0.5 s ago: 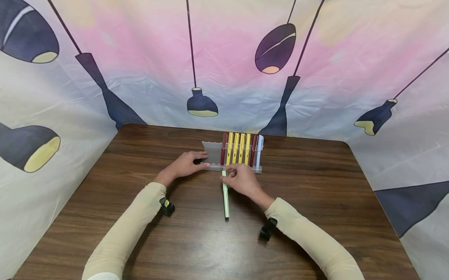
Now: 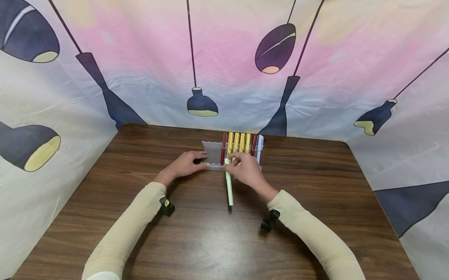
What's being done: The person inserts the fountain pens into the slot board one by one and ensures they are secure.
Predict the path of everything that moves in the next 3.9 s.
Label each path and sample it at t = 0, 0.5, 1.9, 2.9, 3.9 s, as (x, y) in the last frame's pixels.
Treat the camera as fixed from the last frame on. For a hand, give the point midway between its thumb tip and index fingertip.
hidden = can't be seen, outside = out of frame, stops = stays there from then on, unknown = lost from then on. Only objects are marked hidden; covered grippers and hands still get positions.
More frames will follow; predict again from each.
light green fountain pen: (229, 182) (227, 171) (218, 146) (217, 151) hidden
right hand: (219, 162) (217, 152) (212, 132) (209, 138) unknown

